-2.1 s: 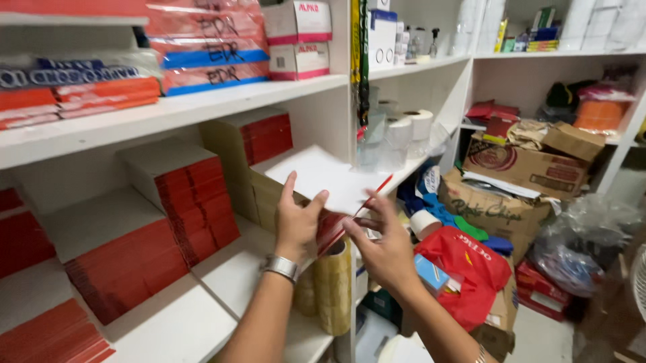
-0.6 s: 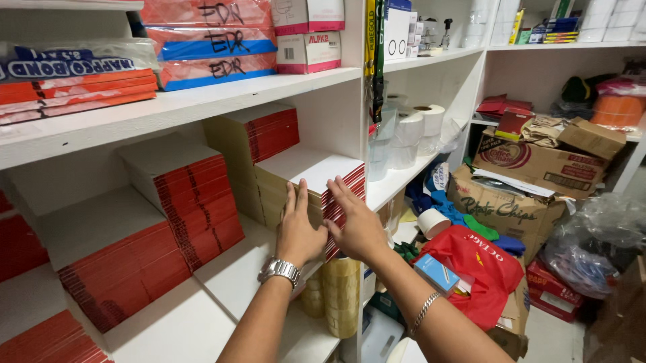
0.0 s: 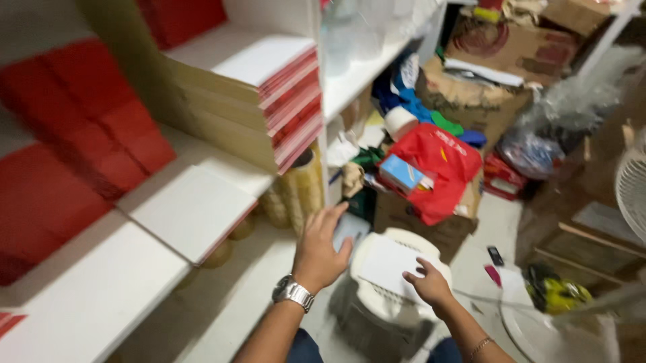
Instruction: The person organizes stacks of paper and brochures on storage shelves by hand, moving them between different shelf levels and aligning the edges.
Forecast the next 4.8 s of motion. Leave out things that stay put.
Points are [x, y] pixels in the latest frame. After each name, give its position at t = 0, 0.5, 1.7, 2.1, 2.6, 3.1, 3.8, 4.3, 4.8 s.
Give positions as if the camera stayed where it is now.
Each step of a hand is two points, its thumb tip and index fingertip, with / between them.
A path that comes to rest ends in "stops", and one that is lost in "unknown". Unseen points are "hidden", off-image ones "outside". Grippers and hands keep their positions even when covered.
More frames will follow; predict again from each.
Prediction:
large white pad with red spine: [394, 267] [394, 267] [388, 268] [399, 262] [427, 121] [258, 74] [224, 46] [219, 51] [218, 51]
left hand: [348, 238]/[347, 203] [376, 308]/[370, 279] [387, 285]/[365, 283] [394, 284]/[379, 259] [398, 150]/[362, 89] [249, 114]/[200, 76] [247, 122]/[207, 68] [245, 134]/[215, 77] [244, 141]/[217, 87]
right hand: [405, 272]/[418, 259] [409, 295]/[429, 287] [383, 289]/[395, 287] [398, 282]/[415, 272] [431, 179]/[444, 138] [275, 114]/[334, 80] [243, 78]/[262, 59] [243, 98]/[256, 67] [247, 127]/[261, 67]

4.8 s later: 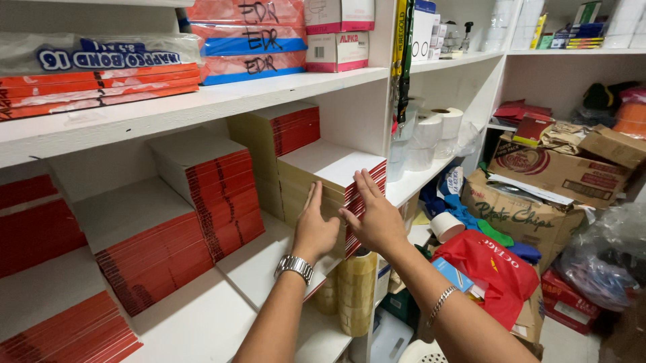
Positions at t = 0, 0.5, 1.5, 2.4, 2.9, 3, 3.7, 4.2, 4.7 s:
large white pad with red spine: [332, 162] [347, 163] stops
small white pad with red spine: hidden hidden hidden outside outside outside outside [305, 356] [294, 265]
left hand: [334, 221]/[320, 182] [337, 227]/[321, 186] [258, 336]/[253, 291] outside outside outside outside outside [305, 325]/[276, 288]
right hand: [340, 211]/[356, 174] [339, 214]/[354, 173] [326, 314]/[322, 283] outside outside outside outside [384, 346]/[365, 347] [340, 280]/[331, 277]

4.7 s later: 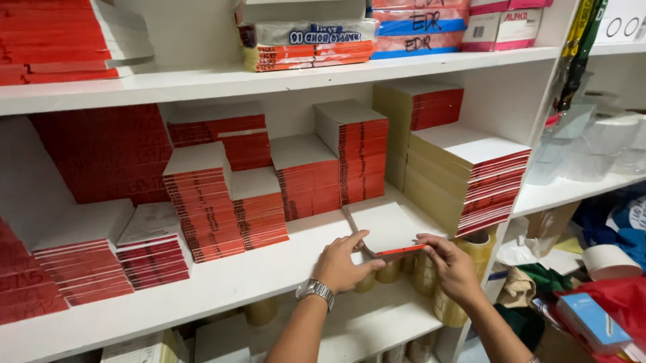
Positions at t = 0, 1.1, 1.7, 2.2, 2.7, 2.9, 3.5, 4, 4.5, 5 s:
small white pad with red spine: [389, 228] [388, 225] [397, 216] [397, 216] [397, 216] [397, 216] [397, 216] [397, 216] hidden hidden
small white pad with red spine: [222, 343] [222, 343] [222, 343] [222, 343] [158, 353] [179, 362] outside [361, 300] [402, 229] [397, 217]
left hand: [383, 263]/[368, 232] [379, 256]/[372, 239] outside outside outside outside outside [351, 353]/[340, 321] [393, 260]/[386, 249] [391, 249]/[381, 233]
right hand: [425, 247]/[418, 243] [420, 246]/[416, 231] [371, 317]/[371, 310] outside/[262, 360] outside outside outside/[312, 358] [412, 328]/[402, 293] [444, 252]/[439, 236] [431, 237]/[438, 226]

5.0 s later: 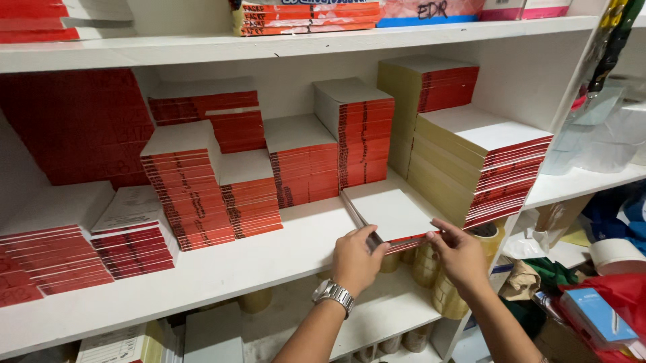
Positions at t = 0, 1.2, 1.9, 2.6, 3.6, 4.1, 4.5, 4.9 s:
small white pad with red spine: [213, 337] [213, 337] [213, 337] [224, 343] [308, 349] [404, 231] [402, 222] [395, 216]
left hand: [385, 246]/[375, 228] [361, 277]/[362, 257] outside outside outside/[268, 356] [379, 257]/[372, 227] [385, 246]/[381, 231] [386, 246]/[373, 221]
right hand: [429, 234]/[436, 222] [435, 260]/[447, 247] outside outside outside/[337, 329] [452, 262]/[445, 230] [444, 246]/[449, 226] [427, 236]/[444, 221]

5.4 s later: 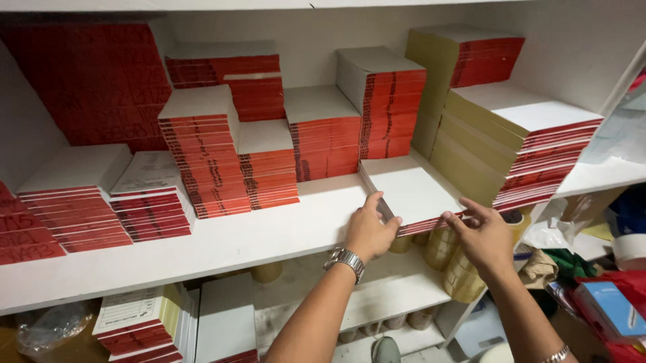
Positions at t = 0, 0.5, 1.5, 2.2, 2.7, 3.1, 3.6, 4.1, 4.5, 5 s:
small white pad with red spine: [412, 192] [411, 193] [393, 187] stops
small white pad with red spine: [227, 320] [227, 320] [227, 320] [227, 320] [224, 314] [222, 312] [224, 314] [239, 330] [261, 333] [338, 333]
left hand: [399, 220]/[381, 196] [401, 221]/[387, 198] [258, 342]/[255, 331] outside/[220, 362] outside/[225, 359] outside/[229, 357] [203, 358]/[228, 357] [237, 362]/[236, 356] outside/[250, 347] outside/[306, 331]
right hand: [443, 214]/[459, 200] [445, 216]/[457, 205] [327, 314]/[329, 304] [232, 361]/[231, 329] [238, 350]/[234, 334] [236, 342]/[234, 336] [239, 339]/[237, 336] [264, 350]/[257, 346] [295, 322]/[302, 318] [360, 359]/[357, 327]

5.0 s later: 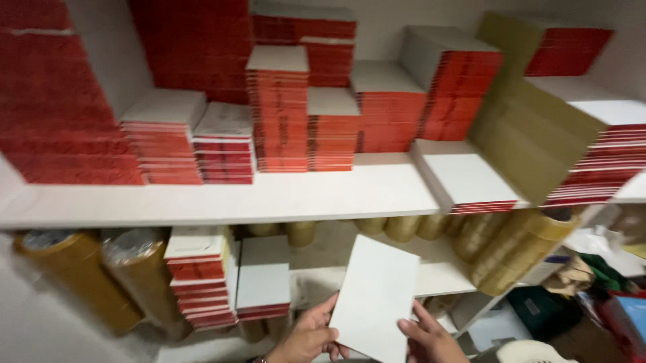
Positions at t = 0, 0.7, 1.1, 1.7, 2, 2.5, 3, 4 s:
small white pad with red spine: [376, 297] [477, 208] [470, 185] [462, 178] [461, 177] [462, 178] [465, 178] [466, 170]
left hand: [344, 334]/[346, 291] [460, 241]/[458, 220] [466, 212]/[439, 193] [461, 208]/[436, 188] [460, 204]/[438, 187] [456, 202]/[436, 185] [458, 214]/[460, 198] [294, 306]/[288, 280]
right hand: [398, 323]/[394, 296] [540, 242]/[529, 220] [517, 216]/[525, 200] [506, 204]/[516, 192] [507, 203]/[514, 193] [508, 206]/[511, 194] [510, 211]/[517, 194] [371, 282]/[374, 268]

